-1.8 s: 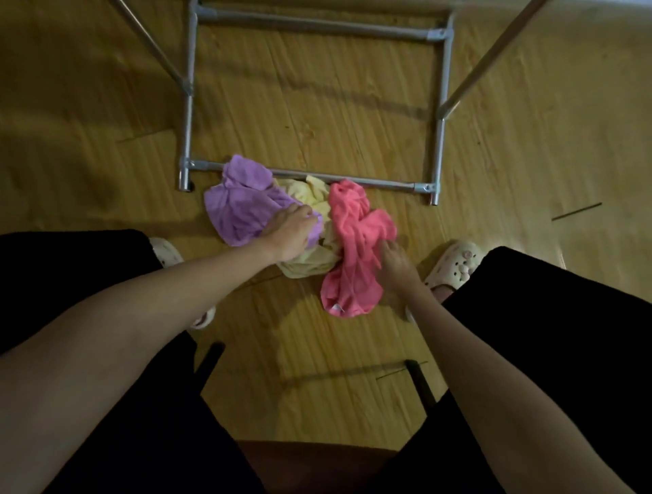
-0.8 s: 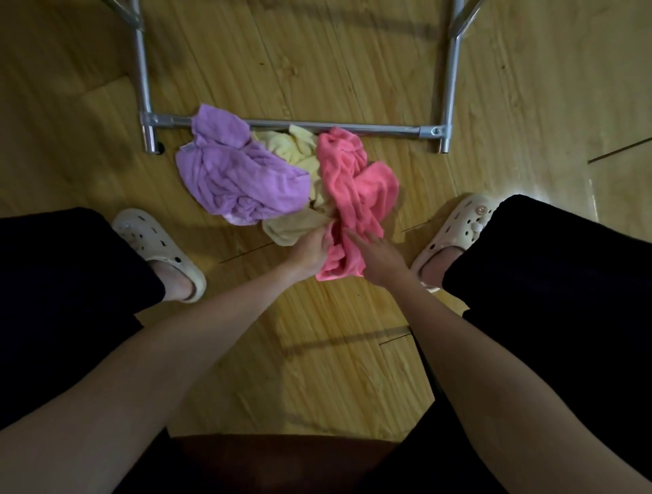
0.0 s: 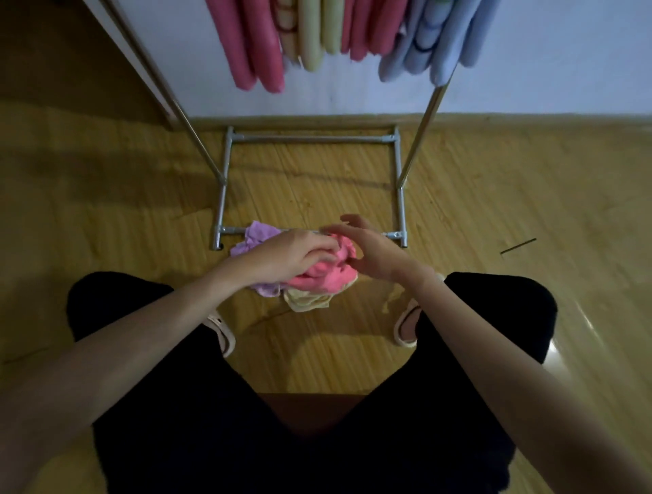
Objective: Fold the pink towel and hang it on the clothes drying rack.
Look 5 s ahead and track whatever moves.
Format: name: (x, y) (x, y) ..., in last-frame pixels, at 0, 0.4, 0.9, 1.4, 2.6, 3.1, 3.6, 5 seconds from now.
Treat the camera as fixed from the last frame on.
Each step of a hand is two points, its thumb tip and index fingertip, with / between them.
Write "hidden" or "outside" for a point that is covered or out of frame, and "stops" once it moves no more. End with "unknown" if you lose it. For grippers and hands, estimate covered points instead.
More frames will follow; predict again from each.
pink towel: (328, 270) (289, 252) (289, 219) (233, 188) (236, 166) (243, 190) (240, 177) (240, 202)
left hand: (330, 252)/(339, 259) (275, 219)/(270, 226) (169, 128)/(197, 141) outside outside outside (32, 16)/outside (56, 4)/(85, 3)
right hand: (342, 265)/(326, 229) (336, 219)/(346, 215) (344, 102)/(330, 97) (314, 123)/(307, 82) (303, 38)/(292, 45) (309, 5)/outside outside outside

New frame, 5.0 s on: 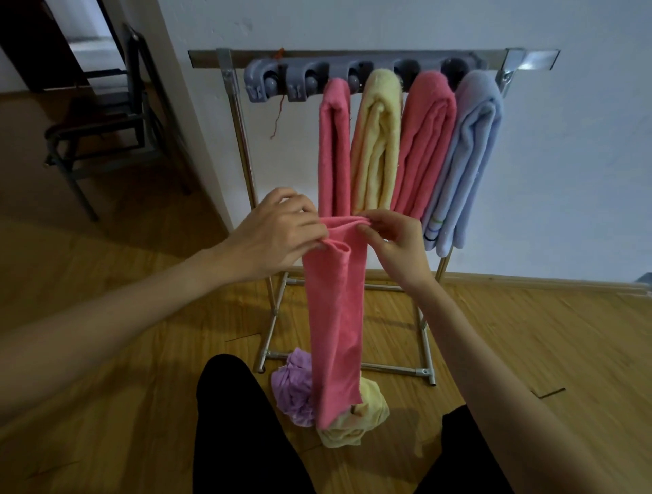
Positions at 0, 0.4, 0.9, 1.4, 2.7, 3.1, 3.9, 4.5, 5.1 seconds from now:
pink towel: (335, 311) (335, 310) (337, 310) (323, 305) (324, 342) (325, 347) (326, 309) (311, 158) (332, 32)
left hand: (326, 239)/(322, 235) (345, 223)/(338, 219) (342, 213)/(332, 216) (310, 265)/(290, 218) (350, 312)/(352, 313) (344, 302)/(342, 305) (294, 275)/(297, 285) (272, 178)/(277, 154) (274, 93)/(298, 35)
right hand: (360, 225)/(353, 218) (354, 227)/(347, 214) (355, 237)/(350, 215) (338, 230)/(337, 219) (350, 354)/(352, 316) (333, 328)/(325, 318) (373, 299)/(342, 296) (370, 179)/(337, 151) (367, 70)/(363, 50)

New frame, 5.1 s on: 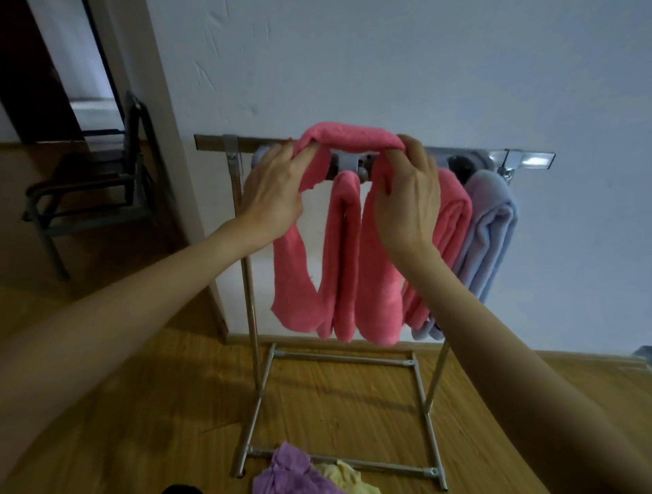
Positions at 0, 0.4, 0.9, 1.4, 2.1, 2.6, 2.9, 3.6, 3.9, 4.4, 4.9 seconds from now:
pink towel: (351, 138) (341, 157) (345, 171) (344, 190) (341, 191) (355, 241) (356, 238) (329, 234) (328, 231) (342, 238) (339, 334)
left hand: (286, 188)/(316, 137) (298, 195)/(326, 141) (307, 200)/(338, 159) (310, 234)/(328, 195) (296, 253)/(288, 255) (352, 271)/(342, 265) (357, 271)/(342, 260) (290, 252)/(280, 245) (293, 251)/(282, 243) (324, 284)/(317, 269) (310, 397)/(308, 369)
right hand: (389, 175)/(381, 154) (375, 195)/(360, 162) (373, 232)/(363, 194) (377, 239)/(363, 199) (375, 237)/(365, 202) (378, 238)/(367, 203) (377, 236)/(365, 201) (322, 260)/(327, 259) (337, 267)/(347, 256) (349, 293)/(349, 295) (360, 378)/(359, 359)

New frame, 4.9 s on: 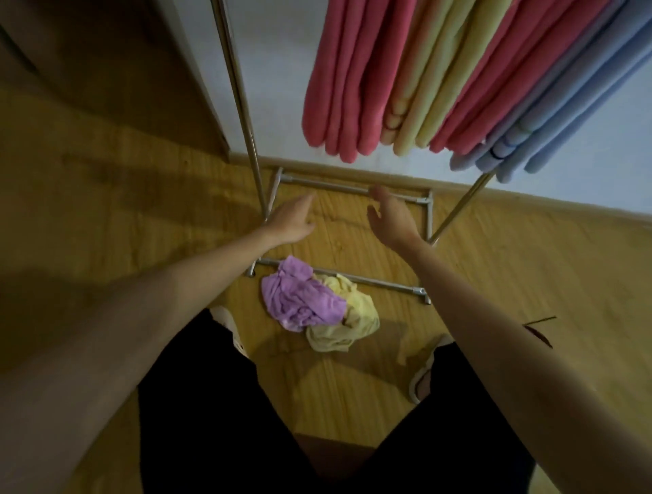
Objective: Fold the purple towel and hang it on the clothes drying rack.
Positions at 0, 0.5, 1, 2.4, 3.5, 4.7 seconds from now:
purple towel: (300, 296) (300, 296) (300, 296) (302, 295) (364, 306) (270, 272)
left hand: (312, 224)/(313, 195) (287, 319)/(288, 302) (286, 278)/(289, 268) (293, 261)/(292, 268) (391, 137)/(403, 168) (275, 70)/(291, 112)
right hand: (371, 210)/(374, 190) (345, 315)/(345, 293) (321, 299)/(317, 282) (314, 278)/(313, 279) (377, 268)/(400, 257) (305, 244)/(299, 222)

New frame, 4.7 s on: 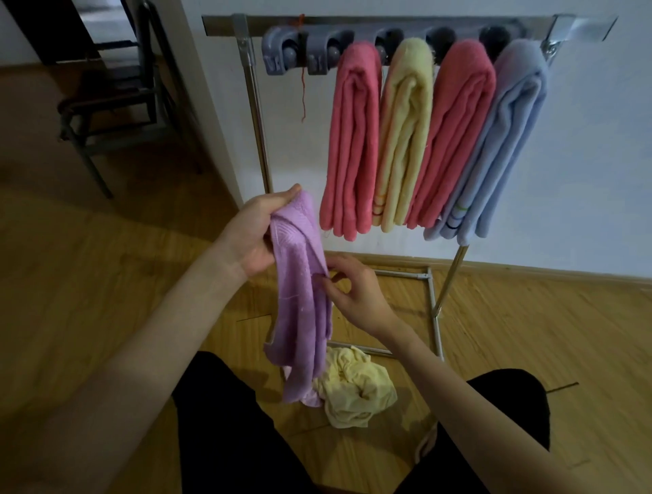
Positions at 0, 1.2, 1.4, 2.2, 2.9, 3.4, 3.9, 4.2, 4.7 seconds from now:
purple towel: (300, 293) (348, 313) (338, 312) (304, 314) (309, 285) (312, 279) (347, 279) (350, 282) (354, 297)
left hand: (305, 185)/(312, 201) (330, 258)/(324, 254) (311, 238)/(315, 251) (282, 217)/(278, 233) (284, 174)/(294, 180) (280, 168)/(291, 171) (297, 184)/(300, 193) (304, 192)/(299, 200) (335, 244)/(382, 223)
right hand: (320, 276)/(316, 265) (328, 234)/(319, 233) (331, 236)/(329, 234) (360, 249)/(364, 234) (327, 290)/(319, 288) (328, 264)/(339, 267) (398, 215)/(401, 219) (406, 196)/(410, 199) (403, 200)/(405, 192)

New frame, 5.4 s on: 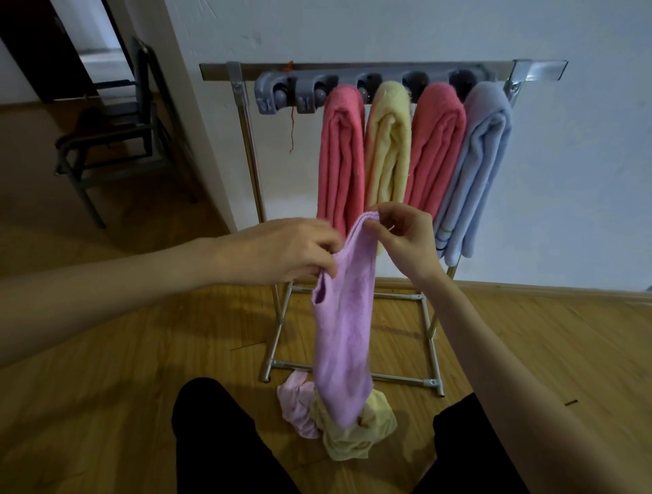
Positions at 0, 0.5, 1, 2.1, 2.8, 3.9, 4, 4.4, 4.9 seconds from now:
purple towel: (344, 321) (345, 314) (349, 312) (328, 289) (338, 320) (345, 306) (345, 302) (336, 294) (289, 200)
left hand: (328, 267)/(334, 270) (351, 239)/(344, 240) (361, 219)/(345, 229) (322, 328)/(320, 306) (335, 297)/(331, 299) (346, 282)/(328, 293) (330, 291)/(334, 291) (290, 287)/(306, 295) (267, 210)/(268, 198)
right hand: (366, 222)/(366, 217) (368, 221)/(370, 218) (375, 226)/(370, 217) (345, 202)/(342, 196) (407, 284)/(413, 292) (378, 285)/(371, 291) (379, 284)/(374, 290) (366, 283)/(344, 263) (327, 203)/(296, 201)

